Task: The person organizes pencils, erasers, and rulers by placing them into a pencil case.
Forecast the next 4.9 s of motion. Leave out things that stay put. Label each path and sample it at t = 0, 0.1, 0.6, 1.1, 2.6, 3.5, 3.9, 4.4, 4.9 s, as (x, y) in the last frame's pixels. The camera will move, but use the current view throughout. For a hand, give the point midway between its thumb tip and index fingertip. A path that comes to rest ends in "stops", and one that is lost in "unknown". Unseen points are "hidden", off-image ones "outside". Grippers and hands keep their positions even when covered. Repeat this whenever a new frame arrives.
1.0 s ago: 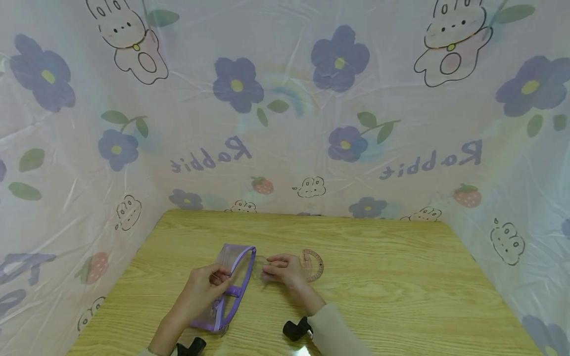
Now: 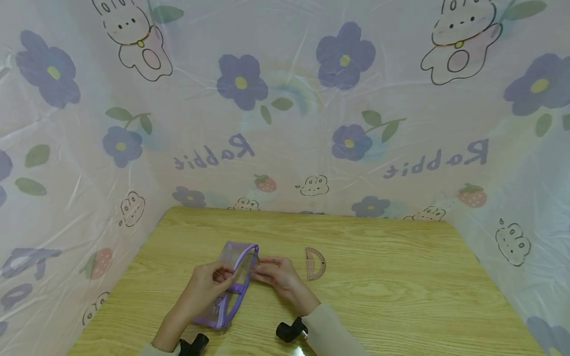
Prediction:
right hand: (259, 267) (258, 267) (254, 269) (253, 269) (263, 263) (283, 258) (294, 256) (306, 256) (316, 260)

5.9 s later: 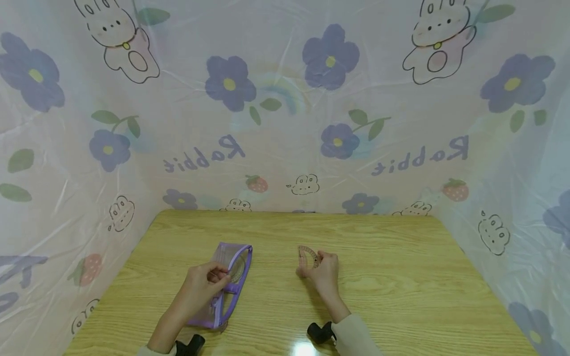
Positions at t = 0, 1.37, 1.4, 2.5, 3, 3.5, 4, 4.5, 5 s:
pink translucent protractor: (308, 260) (305, 261) (305, 261) (306, 260) (310, 260) (307, 259) (301, 260) (295, 262) (291, 262)
right hand: (311, 262) (310, 262) (310, 261) (311, 262) (313, 261) (311, 259) (304, 260) (299, 261) (296, 262)

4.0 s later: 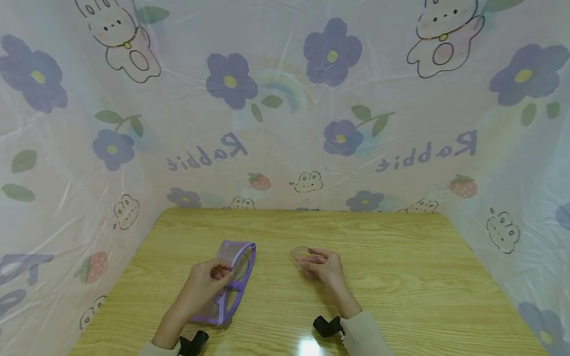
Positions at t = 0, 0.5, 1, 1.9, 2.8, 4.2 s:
pink translucent protractor: (304, 258) (297, 260) (293, 260) (288, 261) (275, 263) (252, 266)
right hand: (307, 258) (302, 260) (299, 260) (294, 261) (281, 264) (261, 267)

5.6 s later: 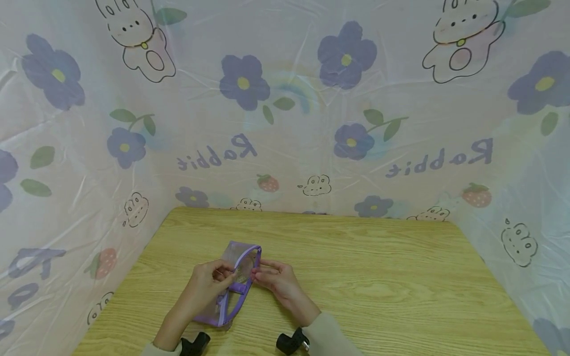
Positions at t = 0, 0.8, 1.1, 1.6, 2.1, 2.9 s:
right hand: (259, 270) (257, 269) (256, 269) (253, 274) (259, 272) (288, 257)

